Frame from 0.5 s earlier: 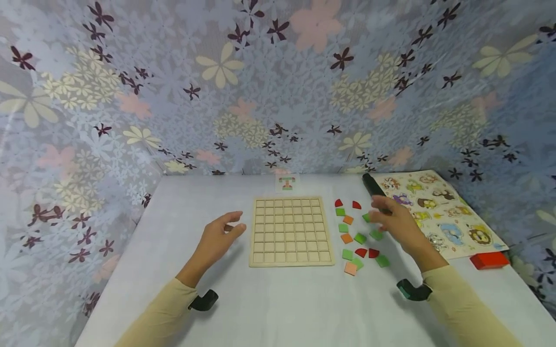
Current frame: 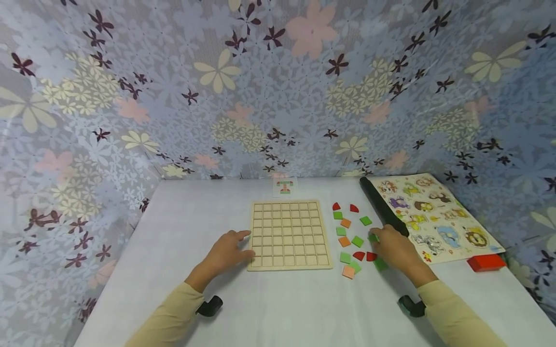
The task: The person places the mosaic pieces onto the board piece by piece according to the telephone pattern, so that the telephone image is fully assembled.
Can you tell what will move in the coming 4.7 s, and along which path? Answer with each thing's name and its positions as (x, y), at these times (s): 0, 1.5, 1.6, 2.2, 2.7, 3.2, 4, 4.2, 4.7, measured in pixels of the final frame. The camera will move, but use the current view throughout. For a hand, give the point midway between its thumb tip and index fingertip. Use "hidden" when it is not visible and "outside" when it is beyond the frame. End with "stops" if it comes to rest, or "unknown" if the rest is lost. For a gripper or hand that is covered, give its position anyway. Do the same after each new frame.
light green square tile: (374, 238) (308, 216) (306, 220) stops
red quarter-circle tile: (354, 208) (354, 208) (354, 208) (354, 208) (354, 208) (354, 208) (352, 206) (350, 203) (346, 193)
right hand: (377, 238) (316, 216) (313, 218) (312, 219) (331, 199) (360, 206) (357, 208) (356, 204) (350, 193)

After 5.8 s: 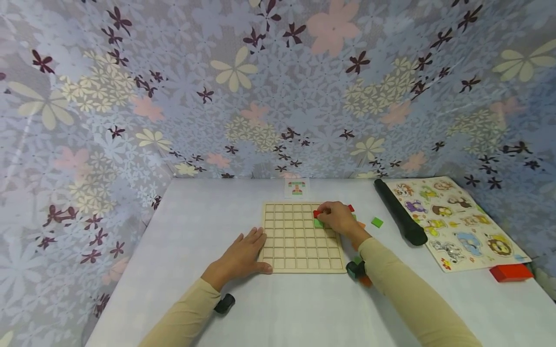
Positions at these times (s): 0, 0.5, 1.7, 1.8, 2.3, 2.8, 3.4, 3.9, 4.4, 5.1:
green square tile: (377, 223) (377, 223) (378, 220) (378, 220) (371, 223) (371, 218) (335, 204) (310, 210) (307, 214) (308, 215)
right hand: (323, 212) (324, 213) (380, 217) (380, 219) (374, 224) (370, 217) (339, 202) (316, 209) (314, 214) (334, 202)

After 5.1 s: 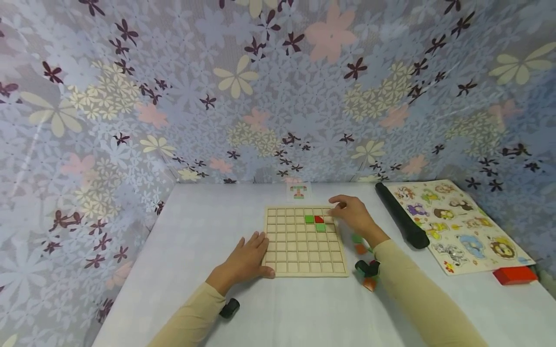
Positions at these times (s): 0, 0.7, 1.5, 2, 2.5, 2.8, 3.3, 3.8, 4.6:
green square tile: (353, 221) (353, 221) (353, 221) (352, 221) (353, 220) (351, 209) (322, 205) (302, 215) (300, 220)
right hand: (335, 206) (365, 212) (358, 218) (356, 220) (355, 218) (351, 207) (328, 204) (309, 214) (312, 207)

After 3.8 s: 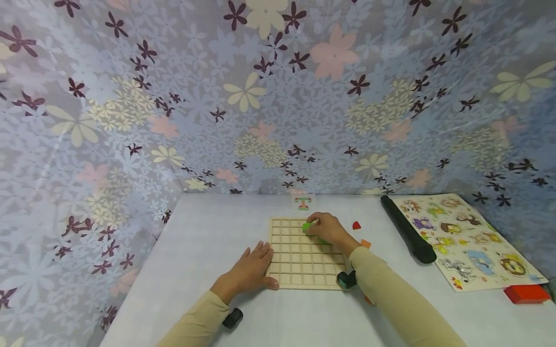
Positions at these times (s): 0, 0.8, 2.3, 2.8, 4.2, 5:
green square tile: (380, 263) (380, 263) (380, 263) (378, 262) (312, 217) (295, 229)
right hand: (313, 225) (317, 219) (384, 258) (381, 261) (318, 215) (302, 227)

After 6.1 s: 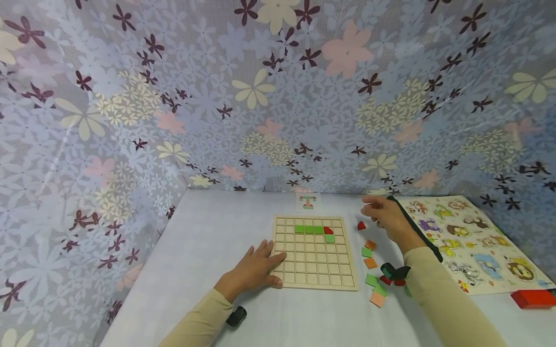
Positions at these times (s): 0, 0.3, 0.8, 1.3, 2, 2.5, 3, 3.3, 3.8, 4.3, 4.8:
red quarter-circle tile: (361, 226) (361, 226) (360, 226) (361, 224) (361, 218) (352, 208) (318, 207) (303, 212) (290, 227) stops
right hand: (367, 204) (371, 212) (368, 219) (365, 224) (364, 218) (355, 205) (321, 207) (308, 211) (296, 227) (297, 227) (327, 215)

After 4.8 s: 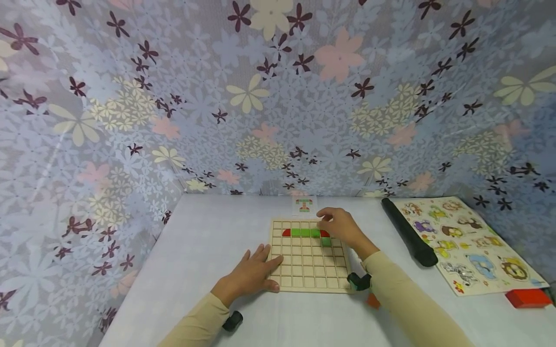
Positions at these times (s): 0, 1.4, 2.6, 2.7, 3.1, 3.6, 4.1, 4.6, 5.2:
light green square tile: (409, 293) (409, 293) (410, 297) (410, 297) (409, 273) (371, 244) (319, 232) (295, 232) (287, 240)
right hand: (323, 218) (400, 261) (409, 295) (408, 293) (407, 270) (373, 241) (325, 231) (303, 231) (294, 239)

